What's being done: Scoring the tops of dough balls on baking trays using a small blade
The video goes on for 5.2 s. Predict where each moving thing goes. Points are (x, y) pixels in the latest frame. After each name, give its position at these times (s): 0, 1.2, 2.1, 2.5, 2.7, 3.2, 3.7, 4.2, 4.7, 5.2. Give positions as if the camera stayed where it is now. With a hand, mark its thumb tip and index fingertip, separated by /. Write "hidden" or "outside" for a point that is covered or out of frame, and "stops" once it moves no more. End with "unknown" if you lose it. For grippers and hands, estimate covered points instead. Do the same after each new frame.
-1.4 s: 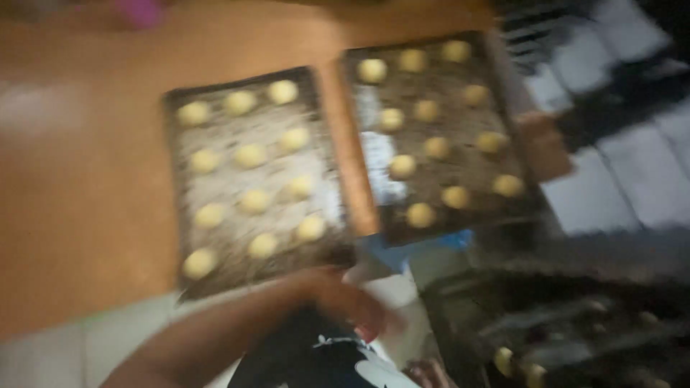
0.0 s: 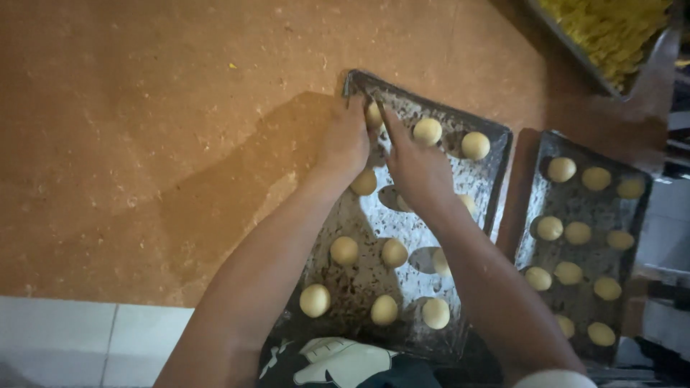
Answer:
small blade: (381, 108) (395, 100) (447, 133) (454, 147) (447, 127) (460, 136) (489, 143) (502, 141) (512, 159) (514, 162)
left hand: (366, 117)/(363, 108) (368, 127)/(373, 99) (428, 142)/(418, 125) (430, 132)/(433, 112) (426, 138)/(421, 121) (431, 148)/(427, 108) (437, 136)/(431, 112) (485, 150)/(477, 136) (484, 160)/(479, 124) (481, 157)/(487, 118)
right hand: (395, 153)/(386, 109) (412, 137)/(404, 94) (456, 184)/(452, 139) (472, 189)/(463, 151) (466, 177)/(454, 133) (476, 175)/(466, 140) (505, 182)/(495, 144) (509, 183)/(509, 145) (518, 200)/(522, 165) (523, 202)/(524, 170)

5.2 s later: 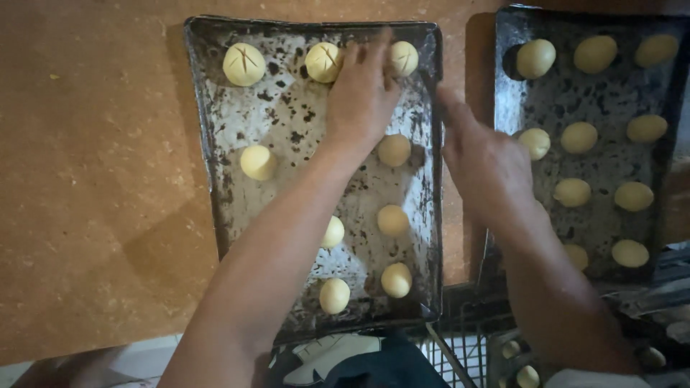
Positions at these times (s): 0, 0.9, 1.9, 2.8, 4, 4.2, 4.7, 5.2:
small blade: (427, 82) (298, 162) (221, 148) (284, 181) (301, 156) (334, 200) (331, 176) (413, 183)
dough ball: (258, 162) (258, 162) (249, 147) stops
left hand: (400, 84)/(389, 26) (252, 199)/(228, 151) (256, 173)/(227, 155) (254, 170)/(214, 140) (317, 186)/(303, 166) (317, 177)/(313, 157) (315, 188)/(310, 165) (401, 191)/(379, 163)
right hand: (452, 135)/(446, 88) (330, 218)/(312, 164) (271, 197)/(232, 154) (321, 236)/(290, 177) (332, 203)/(310, 160) (359, 250)/(338, 204) (363, 225)/(341, 185) (437, 232)/(422, 187)

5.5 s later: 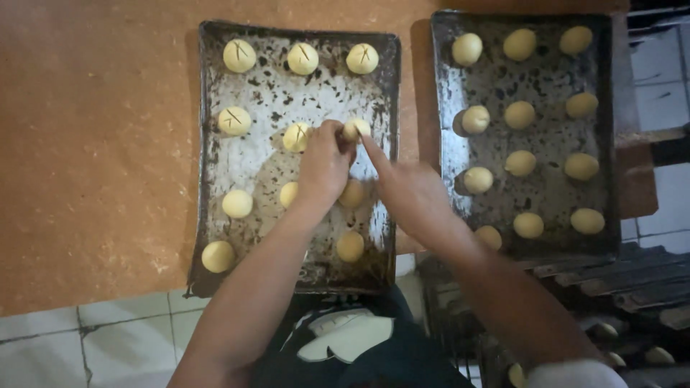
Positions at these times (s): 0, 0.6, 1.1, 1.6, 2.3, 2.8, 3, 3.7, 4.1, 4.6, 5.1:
small blade: (359, 133) (347, 123) (367, 129) (368, 145) (211, 215) (221, 216) (187, 207) (199, 200) (277, 205) (285, 211) (256, 183)
dough ball: (237, 204) (237, 204) (237, 204) (237, 204) (234, 201) (234, 197) (231, 196) (226, 192) (233, 195) stops
left hand: (353, 152)/(341, 132) (351, 144)/(341, 128) (356, 138)/(341, 123) (357, 141)/(341, 130) (238, 220)/(213, 211) (240, 218)/(209, 205) (237, 214)/(210, 210) (227, 212)/(203, 205) (279, 221)/(254, 211) (279, 207)/(268, 200) (281, 202)/(266, 198)
right hand: (390, 181)/(365, 139) (378, 161)/(354, 126) (400, 167)/(375, 137) (408, 185)/(381, 148) (250, 248)/(219, 213) (263, 247)/(233, 214) (229, 231)/(196, 204) (246, 224)/(214, 202) (314, 244)/(281, 204) (337, 250)/(292, 212) (293, 215)/(263, 185)

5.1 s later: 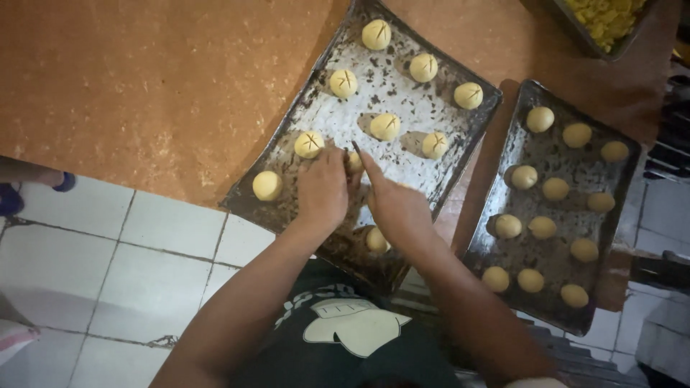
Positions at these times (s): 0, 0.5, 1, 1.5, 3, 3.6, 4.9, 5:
small blade: (357, 149) (364, 153) (426, 187) (413, 182) (418, 211) (266, 198) (264, 190) (264, 189)
dough ball: (403, 195) (403, 195) (403, 195) (403, 191) (402, 187) (393, 185) stops
left hand: (351, 174)/(343, 164) (359, 179)/(348, 157) (376, 186)/(372, 163) (397, 211)/(390, 191) (395, 207)/(389, 194) (269, 211)/(244, 191) (259, 198)/(241, 180) (272, 200)/(240, 186)
right hand: (372, 191)/(360, 153) (383, 193)/(369, 155) (431, 239)/(432, 188) (421, 227)/(419, 186) (432, 259)/(423, 220) (299, 242)/(274, 196) (306, 228)/(278, 191) (309, 223)/(278, 189)

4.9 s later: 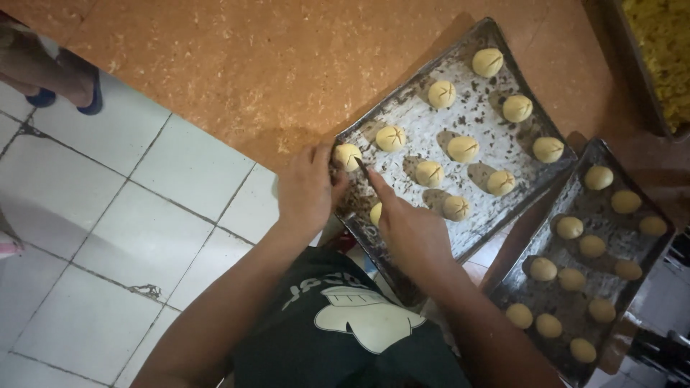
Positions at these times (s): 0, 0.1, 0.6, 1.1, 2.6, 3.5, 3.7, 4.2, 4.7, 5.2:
small blade: (361, 165) (361, 164) (360, 164) (410, 217) (408, 219) (466, 222) (458, 233) (438, 268) (437, 254) (442, 277)
dough ball: (377, 213) (377, 213) (377, 213) (386, 215) (383, 201) stops
left hand: (342, 171)/(334, 148) (352, 178)/(330, 153) (345, 174)/(334, 155) (385, 234)/(380, 200) (379, 215)/(379, 192) (433, 272)/(430, 234) (422, 269)/(435, 235) (419, 270)/(419, 245) stops
right hand: (386, 215)/(373, 171) (389, 211)/(373, 169) (391, 217)/(371, 176) (419, 262)/(412, 216) (425, 268)/(418, 219) (474, 264)/(472, 220) (457, 273)/(462, 239) (433, 317)/(448, 276) (429, 295)/(445, 254) (439, 323)/(450, 280)

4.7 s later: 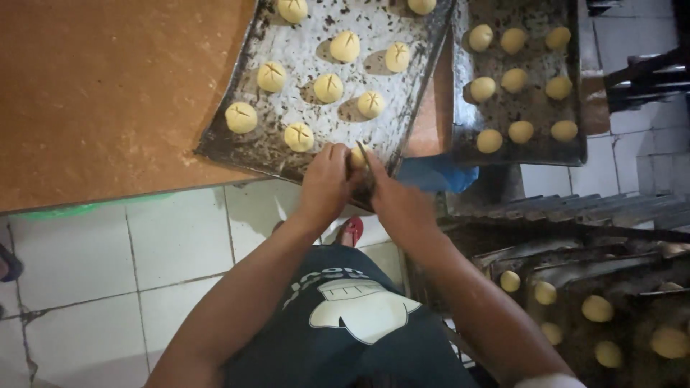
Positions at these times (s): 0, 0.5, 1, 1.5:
small blade: (363, 152) (375, 168) (368, 158) (360, 147)
left hand: (361, 173)/(347, 157) (358, 175)/(345, 152) (348, 162)/(352, 146) (349, 167)/(346, 154)
right hand: (377, 191)/(370, 147) (395, 208)/(385, 167) (403, 221)/(388, 186) (386, 178)/(369, 144)

